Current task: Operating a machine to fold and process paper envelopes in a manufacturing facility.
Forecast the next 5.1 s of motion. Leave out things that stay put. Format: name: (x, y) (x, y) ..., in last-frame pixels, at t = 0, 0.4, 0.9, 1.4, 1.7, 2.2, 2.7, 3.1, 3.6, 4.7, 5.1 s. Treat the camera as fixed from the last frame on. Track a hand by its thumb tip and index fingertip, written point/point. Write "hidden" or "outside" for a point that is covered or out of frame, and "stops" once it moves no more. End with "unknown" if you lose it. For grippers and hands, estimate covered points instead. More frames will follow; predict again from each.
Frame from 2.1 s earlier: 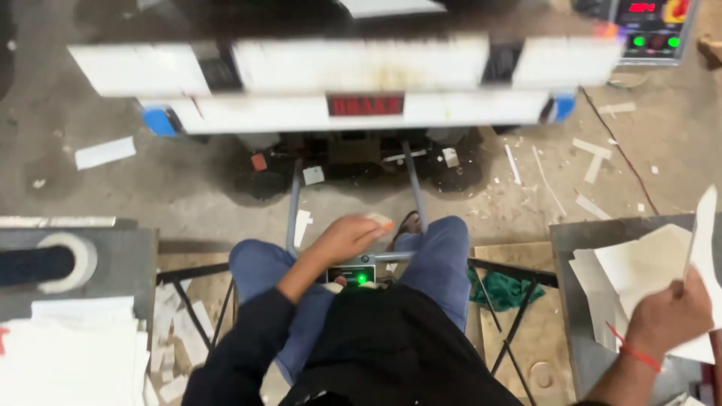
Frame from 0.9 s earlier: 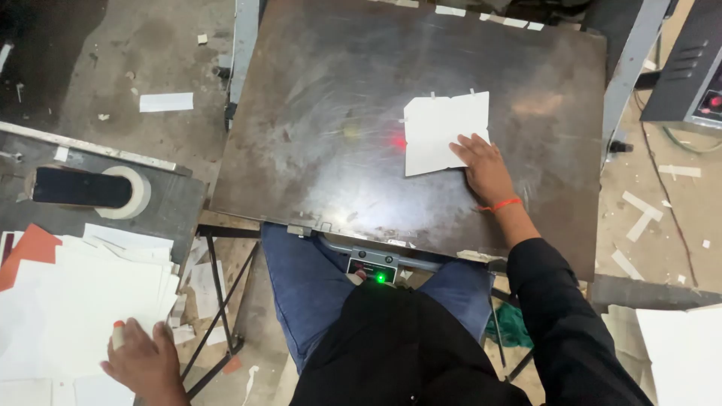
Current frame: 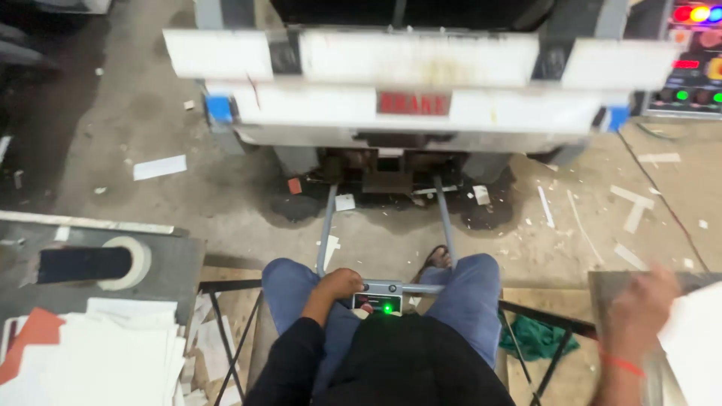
white paper envelope blank: hidden hidden hidden (438, 54) (435, 141) (299, 243) (83, 394) (98, 369) stops
white paper envelope blank: (695, 338) (680, 331) (704, 339) outside (538, 167) (409, 157) (401, 156) (417, 144) hidden hidden (415, 118)
white paper envelope blank: hidden hidden hidden (674, 332) (674, 332) (674, 332) (674, 332) (674, 332) (674, 332) (690, 341) (631, 210)
left hand: (358, 287)/(358, 283) (343, 270)/(340, 270) (346, 277)/(342, 279) (386, 280)/(397, 280) (443, 206)/(441, 186) (278, 295)/(286, 274) outside (256, 287)/(253, 278) (363, 295)/(361, 292) (350, 278)/(358, 278) (442, 234)/(448, 230)
right hand: (626, 285)/(633, 276) (627, 348)/(667, 345) (666, 368)/(677, 352) (700, 344)/(700, 321) (538, 220)/(536, 194) (430, 190)/(411, 178) (423, 191)/(407, 176) (415, 152)/(419, 141) (626, 257)/(621, 247) (667, 366)/(674, 358) (625, 273)/(630, 244)

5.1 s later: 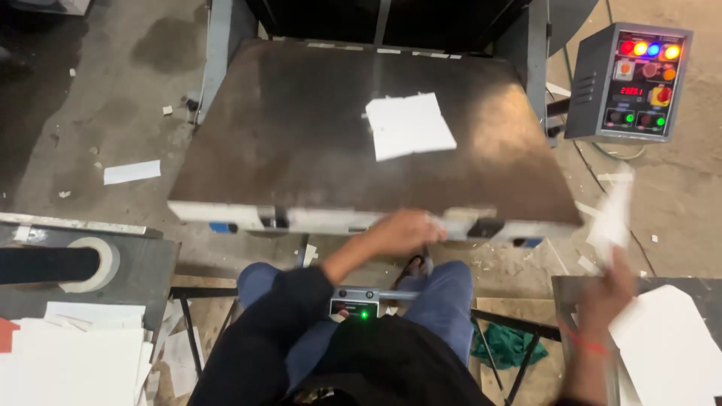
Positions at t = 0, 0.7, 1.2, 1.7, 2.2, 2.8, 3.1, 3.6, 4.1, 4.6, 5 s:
white paper envelope blank: (410, 125) (220, 259) (65, 373) (86, 349) (86, 349) (86, 349) (86, 349) (86, 349) (86, 349) hidden hidden
white paper envelope blank: (611, 220) (403, 160) (397, 161) (406, 112) hidden hidden hidden (432, 130) (394, 227) (78, 356) (77, 351)
white paper envelope blank: (670, 344) (670, 344) (670, 344) (670, 344) (660, 331) (651, 347) (690, 335) outside (424, 160) (398, 155) (394, 156)
left hand: (432, 237)/(438, 235) (211, 308)/(216, 285) (140, 394)/(111, 395) (286, 268)/(282, 260) (340, 281)/(338, 279) (328, 279)/(326, 280) (331, 271)/(327, 269) (417, 275)/(424, 271) (368, 274)/(378, 246) (118, 404)/(114, 386) (177, 342)/(171, 332)
right hand: (606, 281)/(611, 253) (425, 192)/(406, 179) (421, 194)/(400, 180) (391, 138)/(397, 117) (619, 330)/(648, 342) (634, 375)/(649, 374) (654, 370)/(660, 367) (677, 333)/(678, 318) (433, 197)/(421, 186) (420, 189)/(410, 185) (402, 193)/(403, 170)

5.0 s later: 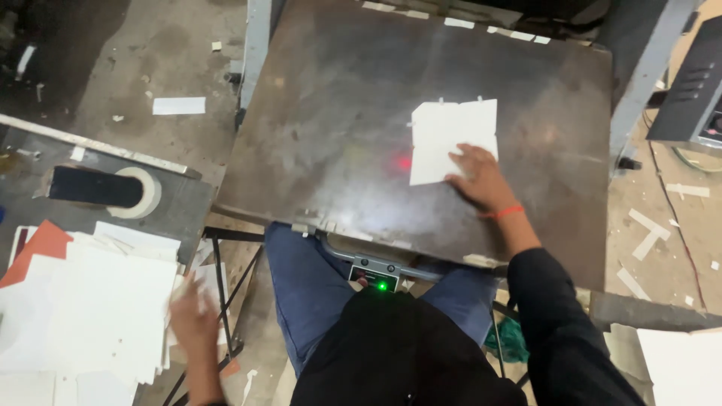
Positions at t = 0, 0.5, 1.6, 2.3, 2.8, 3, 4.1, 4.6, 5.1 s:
white paper envelope blank: (453, 140) hidden hidden (446, 142) (148, 227) (97, 303) (135, 280) stops
white paper envelope blank: (684, 367) (684, 367) (700, 377) (503, 155) (453, 138) (453, 136) hidden hidden hidden
white paper envelope blank: hidden hidden hidden (688, 364) (688, 364) (688, 364) (688, 364) (718, 372) (713, 370)
left hand: (206, 291)/(201, 280) (365, 253)/(364, 248) (365, 248)/(364, 248) (451, 212)/(449, 172) (159, 290)/(152, 275) (130, 338)/(139, 341) (154, 314)/(152, 314) (328, 234)/(323, 227) (360, 235)/(360, 233)
right hand: (447, 179)/(452, 154) (497, 225)/(495, 212) (660, 401)/(666, 391) (507, 201)/(507, 178) (467, 174)/(452, 163) (466, 172)/(451, 162) (519, 197)/(519, 188) (638, 368)/(689, 382) (664, 393)/(678, 387)

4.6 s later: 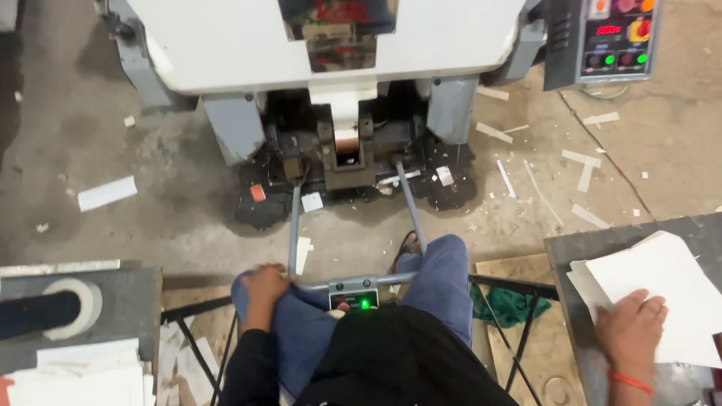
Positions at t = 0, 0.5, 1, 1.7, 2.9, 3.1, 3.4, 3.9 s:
white paper envelope blank: hidden hidden (374, 105) (211, 276) outside stops
white paper envelope blank: (660, 288) (660, 285) (596, 176) (368, 151) (375, 58) hidden hidden hidden
white paper envelope blank: hidden hidden (622, 292) (622, 292) (622, 292) (631, 269) (639, 279) (651, 279)
left hand: (292, 277)/(285, 271) (323, 267)/(322, 265) (399, 219)/(402, 212) (206, 334)/(207, 307) (332, 278)/(330, 272) (336, 285)/(332, 283) (328, 275)/(323, 277) (329, 279)/(326, 280)
right hand: (603, 306)/(646, 303) (633, 319)/(643, 309) (591, 238)/(596, 207) (391, 178)/(378, 174) (473, 185)/(469, 177) (605, 272)/(620, 268) (602, 308)/(630, 313) (634, 312)/(627, 301)

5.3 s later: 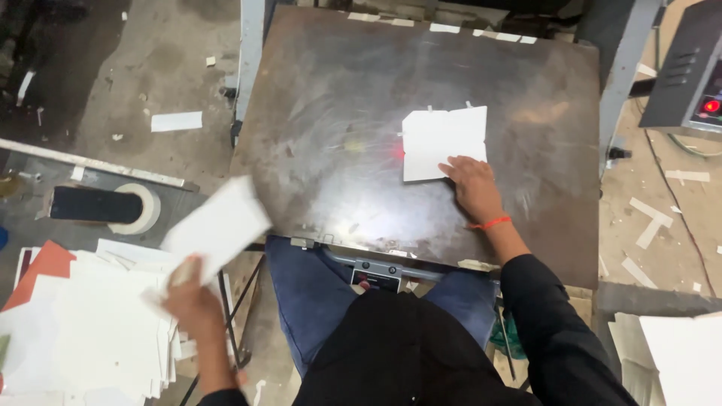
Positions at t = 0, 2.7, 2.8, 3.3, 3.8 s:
white paper envelope blank: (214, 235) (80, 350) (80, 350) (80, 350) hidden
white paper envelope blank: (444, 143) (467, 63) (467, 63) (366, 235) (90, 340)
white paper envelope blank: (686, 359) outside (657, 229) (444, 162) (433, 153)
left hand: (206, 287)/(205, 261) (424, 267)/(436, 258) (461, 205)/(466, 194) (332, 266)/(350, 250) (154, 364)/(137, 355)
right hand: (462, 180)/(443, 166) outside (629, 284)/(640, 257) (456, 195)/(440, 181) (450, 184)/(435, 176)

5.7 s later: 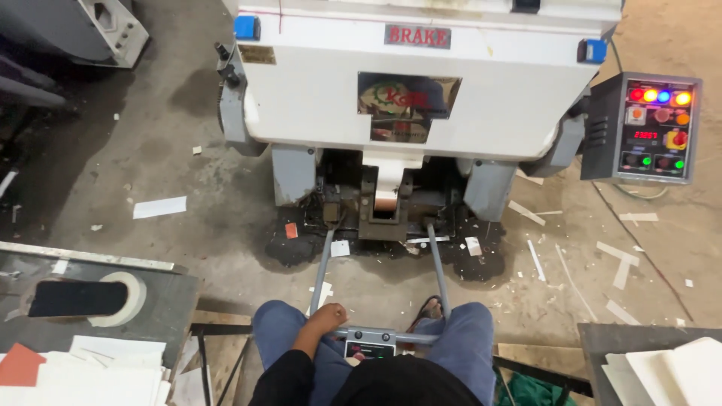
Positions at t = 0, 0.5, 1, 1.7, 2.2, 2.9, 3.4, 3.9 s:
white paper envelope blank: hidden (421, 118) (395, 250) (80, 401) (91, 390) stops
white paper envelope blank: hidden (697, 328) (422, 207) (402, 192) (407, 169) hidden hidden hidden
white paper envelope blank: hidden (649, 358) (649, 358) (649, 358) (649, 358) (680, 364) (687, 364) (696, 365)
left hand: (349, 317)/(346, 316) (392, 261)/(392, 257) (405, 305)/(408, 262) outside (202, 319)/(194, 305) (349, 317)/(345, 314) (343, 312)/(340, 310) (349, 316)/(351, 322)

